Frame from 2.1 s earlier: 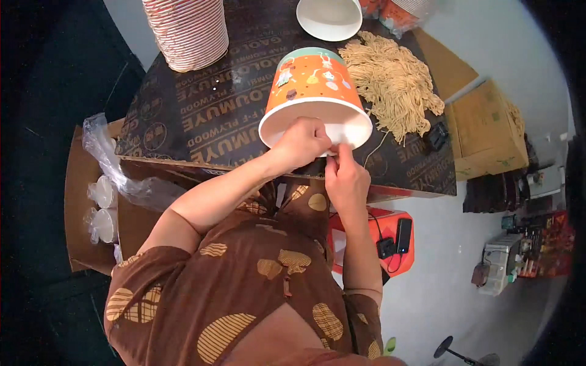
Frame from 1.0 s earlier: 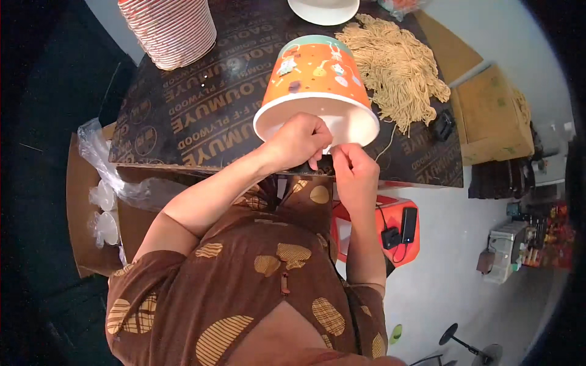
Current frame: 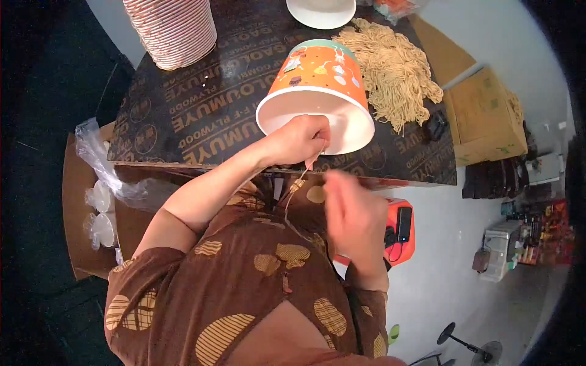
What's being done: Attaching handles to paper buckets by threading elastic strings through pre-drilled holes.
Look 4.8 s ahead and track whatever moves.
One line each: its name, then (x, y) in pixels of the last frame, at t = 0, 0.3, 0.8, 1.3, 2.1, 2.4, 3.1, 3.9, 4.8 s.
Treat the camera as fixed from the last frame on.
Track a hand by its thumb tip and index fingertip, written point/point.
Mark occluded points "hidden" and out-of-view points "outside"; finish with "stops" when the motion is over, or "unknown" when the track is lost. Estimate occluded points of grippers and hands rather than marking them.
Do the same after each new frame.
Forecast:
orange Halloween paper bucket: (316, 93) (319, 95) (317, 90) (310, 85) (310, 83) (310, 82) (301, 82) (297, 87) (302, 87)
tan elastic string: (291, 194) (297, 177) (304, 173) (309, 168) (313, 164) stops
left hand: (325, 145)/(320, 146) (324, 149)/(322, 150) (324, 145)/(318, 147) (318, 143)/(315, 145) (320, 139)/(317, 139) (318, 135)/(315, 136) (315, 143)/(314, 141) (307, 143)/(308, 131) (307, 145)/(308, 135)
right hand: (331, 190)/(328, 175) (343, 149)/(344, 140) (332, 144)/(335, 145) (337, 144)/(335, 138) (327, 142)/(332, 140) (327, 145)/(332, 143) (329, 139)/(330, 134) (325, 141)/(325, 125) (325, 141)/(324, 134)

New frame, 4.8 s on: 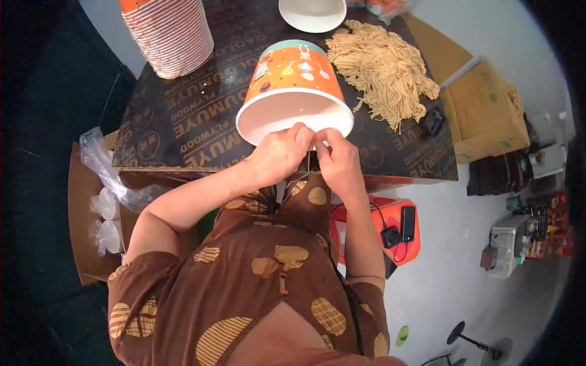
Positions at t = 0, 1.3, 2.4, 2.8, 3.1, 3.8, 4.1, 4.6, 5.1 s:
tan elastic string: (309, 165) (309, 165) (311, 167) (311, 167) (312, 166) (310, 143) (312, 137) (313, 136) (317, 144)
left hand: (303, 147)/(303, 137) (305, 144)/(305, 134) (306, 134)/(304, 135) (311, 144)/(302, 147) (316, 142)/(307, 148) (304, 128)/(294, 139) (305, 127)/(296, 140) (308, 130)/(299, 139) (307, 149)/(309, 147)
right hand: (321, 142)/(319, 135) (321, 142)/(319, 135) (321, 168)/(321, 164) (320, 166)/(321, 159) (321, 165)/(321, 158) (312, 149)/(318, 148) (315, 149)/(315, 143) (311, 150)/(316, 151) (318, 148)/(322, 149)

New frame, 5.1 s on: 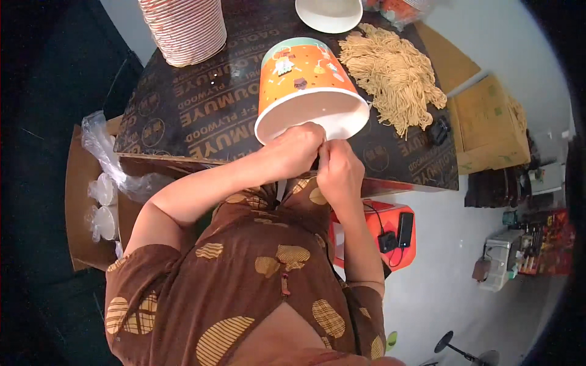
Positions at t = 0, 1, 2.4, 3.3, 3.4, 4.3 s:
orange Halloween paper bucket: (309, 90) (309, 97) (315, 98) (314, 99) (314, 99) (321, 101)
tan elastic string: (323, 143) (331, 159) (329, 156) (325, 155) (326, 156) (322, 161)
left hand: (313, 148)/(315, 146) (327, 152)/(324, 153) (319, 154)/(320, 150) (317, 154)/(315, 154) (318, 154)/(316, 155) (312, 158)/(318, 151)
right hand: (325, 147)/(329, 149) (328, 165)/(337, 149) (334, 158)/(337, 157) (326, 160)/(327, 154) (326, 159)/(328, 156) (329, 154)/(324, 158)

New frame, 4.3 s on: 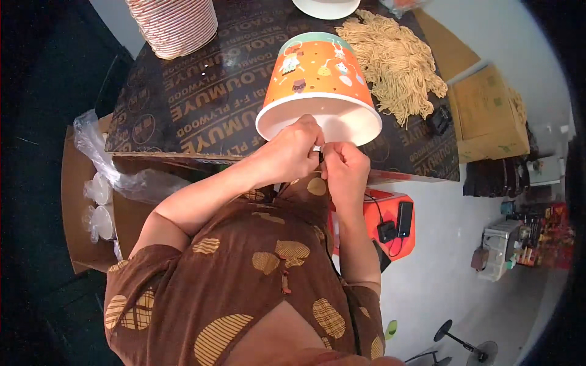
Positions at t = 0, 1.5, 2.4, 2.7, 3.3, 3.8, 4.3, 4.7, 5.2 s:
orange Halloween paper bucket: (318, 90) (310, 84) (313, 84) (312, 84) (310, 85) (304, 83) (314, 83) (317, 81) (331, 90)
left hand: (309, 150)/(315, 142) (312, 142)/(307, 145) (314, 143)/(309, 143) (313, 145)/(309, 145) (313, 142)/(308, 144) (315, 139)/(306, 140) (313, 136)/(309, 131) (313, 136)/(309, 130) (363, 156)/(377, 140)
right hand: (327, 145)/(322, 149) (322, 150)/(325, 146) (324, 147)/(327, 145) (324, 152)/(332, 145) (332, 152)/(339, 154) (325, 163)/(330, 169) (316, 166)/(321, 170) (317, 164)/(322, 168) (307, 192)/(310, 189)

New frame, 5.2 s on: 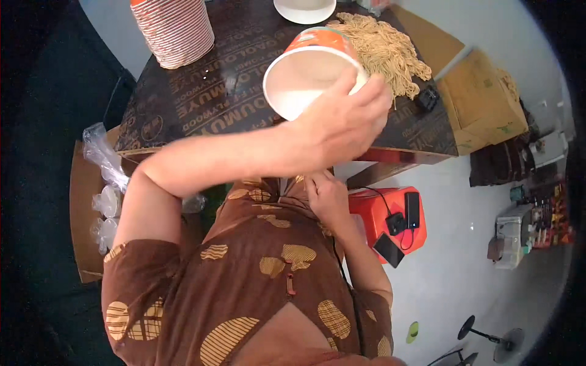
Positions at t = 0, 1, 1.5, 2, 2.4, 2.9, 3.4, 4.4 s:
orange Halloween paper bucket: (313, 73) (286, 66) (258, 72) (259, 75) (267, 78) (279, 80) (297, 81) (307, 95)
tan elastic string: (317, 145) (319, 152) (272, 147) (272, 148) (275, 151) (277, 149) (264, 147) (265, 153)
left hand: (352, 128)/(362, 112) (245, 81)/(259, 92) (234, 100)/(249, 100) (237, 104)/(250, 102) (244, 104)/(256, 104) (258, 106)/(272, 108) (276, 119)/(309, 120) (284, 126)/(312, 129)
right hand: (307, 180)/(310, 178) (340, 182)/(337, 181) (357, 178)/(355, 171) (362, 181)/(360, 171) (375, 178)/(370, 161) (364, 165)/(368, 160) (349, 161)/(354, 156) (326, 157)/(324, 156)

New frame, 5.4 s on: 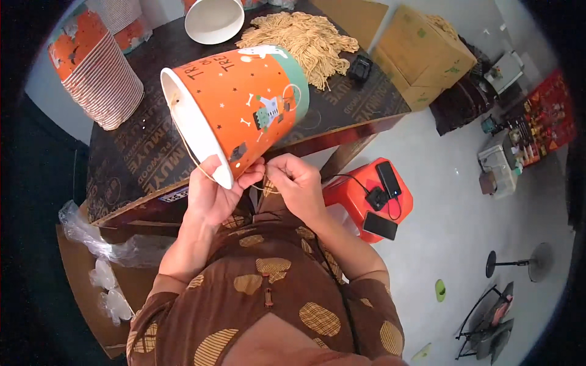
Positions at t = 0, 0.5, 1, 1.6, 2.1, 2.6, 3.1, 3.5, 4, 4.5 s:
orange Halloween paper bucket: (233, 108) (232, 106) (226, 106) (231, 111) (230, 112) (227, 113) (224, 114) (223, 116) (222, 116) (204, 112)
tan elastic string: (209, 175) (212, 172) (249, 184) (249, 191) (250, 191) (250, 188) (252, 189) (252, 189) (251, 190) (240, 176)
right hand: (268, 170)/(268, 169) (276, 162)/(277, 161) (274, 164)/(275, 164) (268, 171)/(266, 162) (267, 170)/(265, 162) (267, 170)/(266, 168) (267, 173)/(265, 169) (265, 174)/(265, 170) (263, 176)/(262, 170) (274, 169)/(275, 166)

